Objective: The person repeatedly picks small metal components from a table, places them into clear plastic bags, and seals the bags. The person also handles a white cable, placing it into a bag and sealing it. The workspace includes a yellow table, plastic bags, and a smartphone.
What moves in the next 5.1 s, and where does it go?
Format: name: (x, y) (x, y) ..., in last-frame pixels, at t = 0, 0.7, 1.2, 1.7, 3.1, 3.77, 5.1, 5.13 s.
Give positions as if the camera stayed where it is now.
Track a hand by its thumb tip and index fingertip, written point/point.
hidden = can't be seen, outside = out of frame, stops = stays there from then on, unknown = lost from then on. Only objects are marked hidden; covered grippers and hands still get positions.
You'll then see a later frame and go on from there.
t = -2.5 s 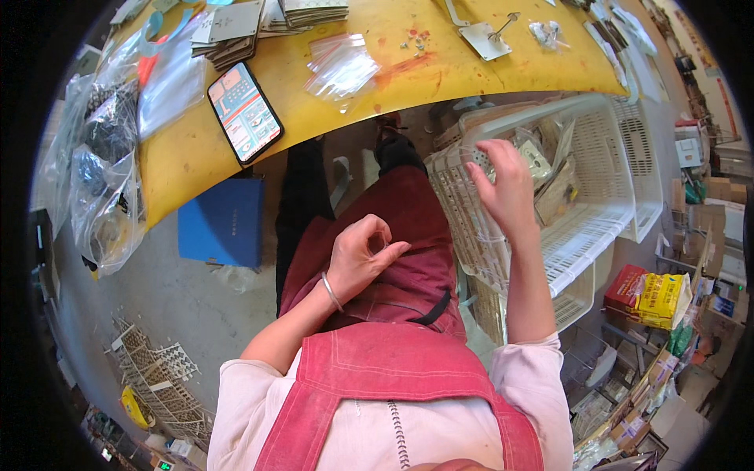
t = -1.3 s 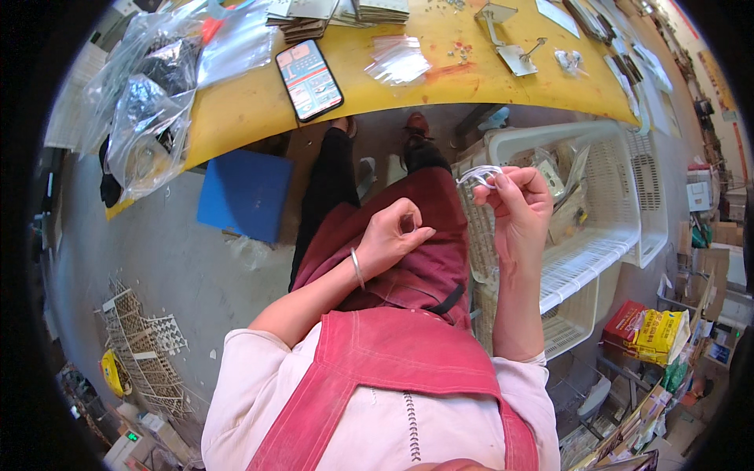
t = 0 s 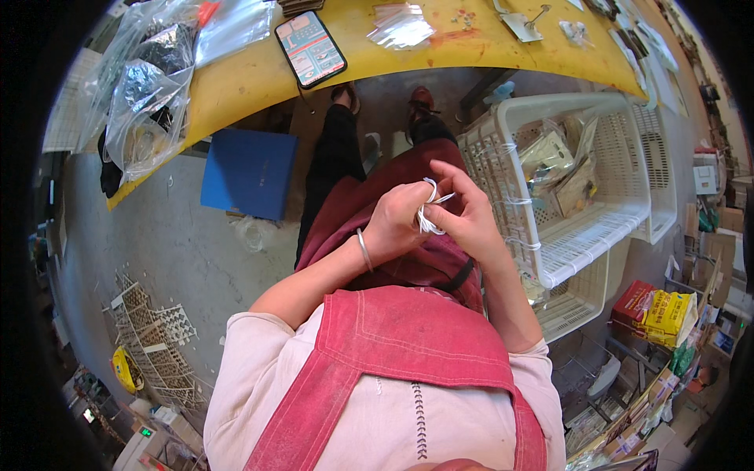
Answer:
coiled white cable: (430, 207) (418, 214) (412, 206) (421, 202) (415, 210) (413, 206) hidden hidden
right hand: (423, 211)/(431, 167) (425, 217)/(423, 207) (421, 216)/(421, 196) (399, 239)/(416, 215) (408, 232)/(417, 207) (423, 210)/(427, 201) (407, 221)/(417, 202) (406, 221)/(417, 203)

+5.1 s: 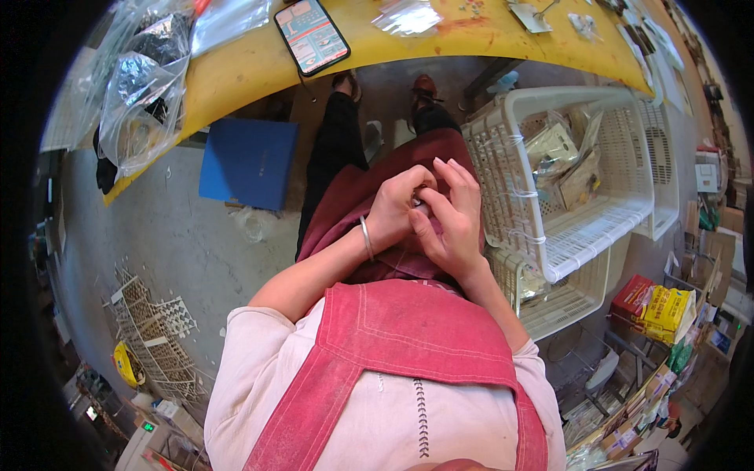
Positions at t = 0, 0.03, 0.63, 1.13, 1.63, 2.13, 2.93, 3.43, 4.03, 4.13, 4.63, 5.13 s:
small clear zip bag: hidden hidden hidden hidden (414, 196) (412, 189) (422, 168) (428, 156) (468, 93) (469, 90) (469, 87) (467, 84)
coiled white cable: hidden hidden hidden hidden (416, 198) (413, 190) (423, 169) (429, 157) (467, 93) (468, 90) stops
few small metal screws: hidden hidden hidden hidden hidden (477, 14) (477, 14) (471, 17) (472, 25) (473, 26) (476, 30) (472, 42)
right hand: (412, 213)/(423, 193) (411, 213)/(422, 195) (406, 215)/(421, 205) (410, 209)/(422, 195) (463, 161)/(461, 149) (496, 59)/(496, 46) (487, 24)/(480, 20) (480, 27)/(472, 21) (474, 33)/(472, 29) (482, 31)/(477, 25) (489, 6)/(475, 1) (481, 16)/(464, 13)

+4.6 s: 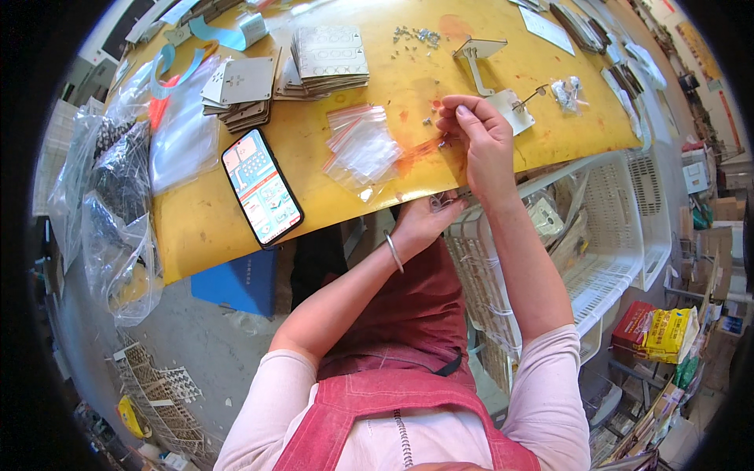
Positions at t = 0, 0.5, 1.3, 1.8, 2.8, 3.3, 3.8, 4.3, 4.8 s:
small clear zip bag: (442, 201) (439, 200) (440, 201) (435, 236) (389, 312) (257, 307) (244, 337) (249, 351) (234, 338)
coiled white cable: (441, 203) (440, 202) (440, 202) (435, 237) (387, 318) (259, 306) (245, 334) (250, 349) (235, 336)
few small metal screws: (444, 144) (440, 160) hidden hidden hidden hidden hidden hidden hidden
left hand: (466, 205)/(455, 186) (464, 198)/(454, 163) (466, 202)/(455, 173) (462, 239)/(446, 235) (395, 274)/(401, 281) (276, 298)/(271, 301) (253, 327)/(251, 330) (258, 340)/(255, 342) (244, 328)/(242, 331)
right hand: (459, 108)/(442, 103) (449, 129)/(429, 125) (480, 151)/(462, 144) (485, 135)/(471, 130) (455, 295)/(443, 288) (343, 285)/(333, 283) (168, 270)/(157, 266) (168, 237)/(176, 215) (153, 247)/(154, 236)

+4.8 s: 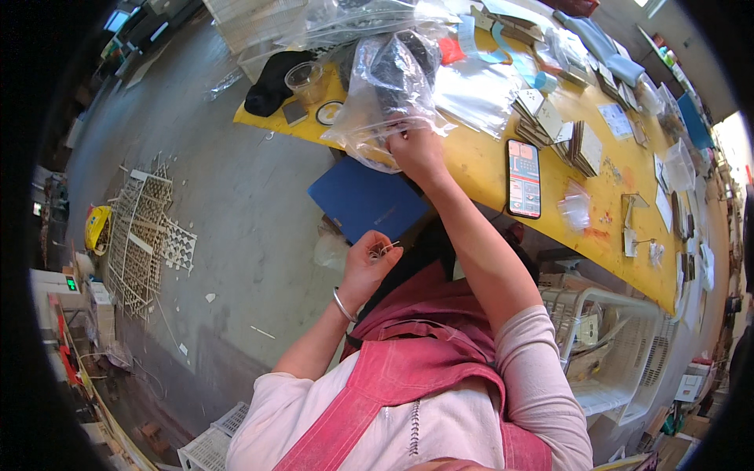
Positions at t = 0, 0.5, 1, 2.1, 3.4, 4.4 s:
small clear zip bag: (377, 251) (402, 247) (441, 256) (479, 312) (473, 340) (510, 318)
coiled white cable: (381, 250) (406, 246) (446, 257) hidden hidden hidden
small dark metal component: (403, 134) (425, 226) hidden hidden hidden hidden
left hand: (401, 250)/(390, 250) (426, 248)/(414, 245) (468, 267)/(459, 256) (484, 329)/(494, 320) (473, 353)/(482, 344) (504, 312)/(506, 311)
right hand: (389, 128)/(389, 122) (428, 204)/(429, 214) (484, 260)/(482, 253) (489, 333)/(493, 322) (484, 346)/(488, 340) (523, 325)/(530, 309)

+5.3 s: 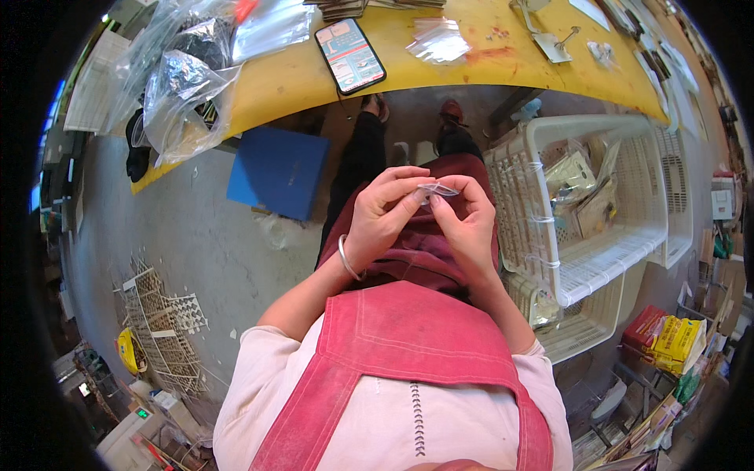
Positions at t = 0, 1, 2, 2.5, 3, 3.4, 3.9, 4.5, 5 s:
small clear zip bag: (435, 192) (424, 200) (429, 209) (424, 201) (427, 202) (434, 218) (444, 218) (447, 215) (438, 223)
left hand: (420, 194)/(431, 184) (421, 196)/(429, 189) (429, 207)/(430, 206) (417, 198)/(423, 201) (420, 205)/(422, 185) (426, 218)/(431, 206) (436, 232)/(439, 221) (436, 231)/(441, 225) (432, 216)/(432, 212)
right hand: (434, 196)/(438, 184) (426, 211)/(426, 203) (441, 212)/(444, 211) (449, 207)/(447, 199) (446, 208)/(443, 206) (450, 209)/(449, 210) (451, 207)/(448, 211) (452, 208)/(445, 205) (446, 207)/(440, 205)

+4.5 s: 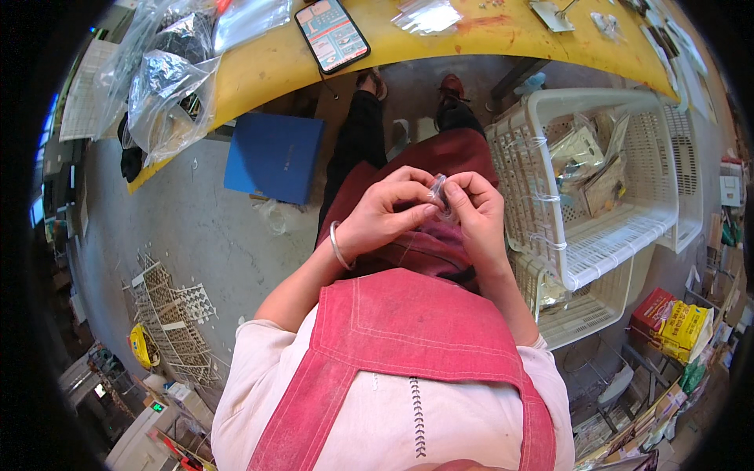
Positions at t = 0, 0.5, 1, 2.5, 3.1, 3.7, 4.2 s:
small clear zip bag: (441, 195) (431, 204) (429, 196) (496, 157) (609, 24) stops
left hand: (432, 213)/(436, 206) (427, 197)/(426, 192) (417, 183)/(417, 178) (413, 154)/(418, 160) (429, 162)/(431, 164) (431, 172)/(432, 169) (429, 181)/(429, 179)
right hand: (448, 187)/(441, 184) (441, 186)/(435, 185) (448, 183)/(443, 184) (516, 162)/(505, 163) (592, 64)/(587, 57) (419, 42)/(429, 29) (434, 41)/(442, 40)

